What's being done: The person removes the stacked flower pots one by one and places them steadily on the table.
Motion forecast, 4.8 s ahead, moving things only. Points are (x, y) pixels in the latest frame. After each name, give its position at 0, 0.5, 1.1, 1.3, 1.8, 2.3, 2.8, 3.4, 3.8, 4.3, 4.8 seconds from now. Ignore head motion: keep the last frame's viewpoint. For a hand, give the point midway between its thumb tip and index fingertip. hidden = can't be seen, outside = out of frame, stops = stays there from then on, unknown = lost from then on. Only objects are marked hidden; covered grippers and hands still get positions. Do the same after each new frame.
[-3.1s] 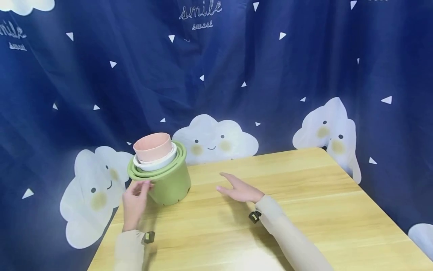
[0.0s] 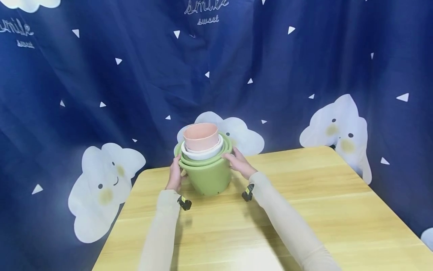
stack of green flower pots with a white pot nested inside: (206, 169) (215, 168) stops
pink flower pot: (202, 137) (210, 136) stops
left hand: (180, 155) (189, 154) (189, 155) (188, 155) (182, 154) stops
right hand: (223, 150) (232, 150) (234, 149) (235, 149) (234, 149) (234, 150) (234, 149) (234, 150) (234, 149) (234, 151) (243, 144)

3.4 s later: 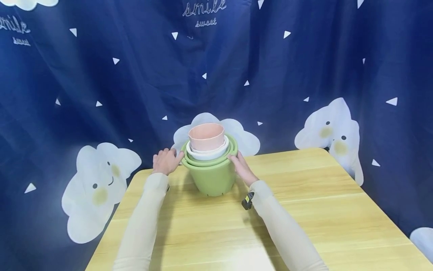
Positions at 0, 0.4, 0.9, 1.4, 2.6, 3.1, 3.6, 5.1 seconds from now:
right hand: (230, 150) (230, 150) (230, 152) (239, 145) (212, 140) (215, 146) (216, 144) (216, 136)

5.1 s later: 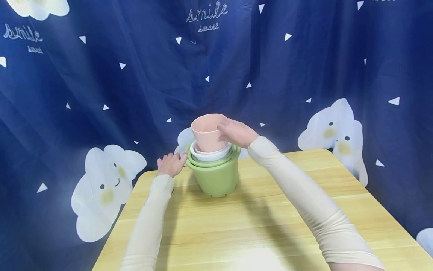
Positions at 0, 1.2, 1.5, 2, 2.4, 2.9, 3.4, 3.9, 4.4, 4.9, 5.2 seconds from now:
pink flower pot: (210, 132) (228, 122) (238, 120) (251, 124) (259, 131) (267, 141) (271, 149) (274, 154) stops
right hand: (219, 137) (236, 126) (245, 125) (257, 130) (264, 136) (270, 145) (274, 154) (277, 158) (277, 162) stops

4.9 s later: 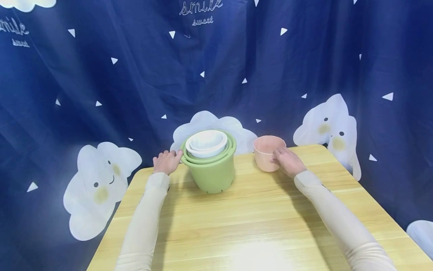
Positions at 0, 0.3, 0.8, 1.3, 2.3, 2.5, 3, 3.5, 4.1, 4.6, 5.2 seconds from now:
right hand: (274, 160) (274, 161) (274, 161) (274, 161) (253, 144) (243, 142) (225, 145) (215, 149) (211, 153) stops

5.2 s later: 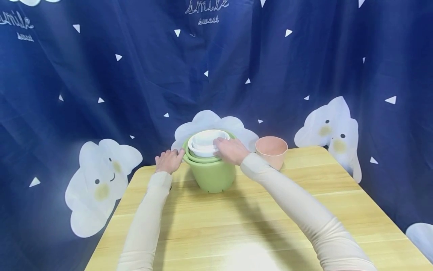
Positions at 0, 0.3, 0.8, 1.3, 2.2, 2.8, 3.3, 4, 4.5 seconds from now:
small white flower pot: (209, 140) (209, 138) (208, 137) (207, 136) (206, 134) (208, 130) (212, 123) (232, 114) (243, 117)
right hand: (214, 151) (214, 150) (214, 147) (214, 143) (215, 141) (216, 137) (220, 129) (239, 122) (248, 124)

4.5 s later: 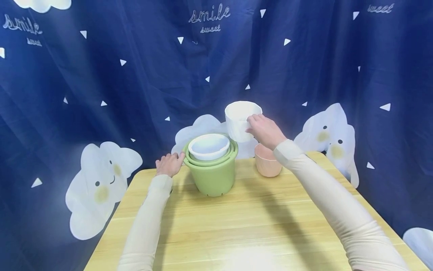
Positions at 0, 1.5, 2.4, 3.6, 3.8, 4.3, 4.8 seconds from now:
small white flower pot: (243, 121) (251, 133) (245, 142) (244, 159) stops
right hand: (248, 128) (254, 140) (249, 148) (247, 164) (247, 164) stops

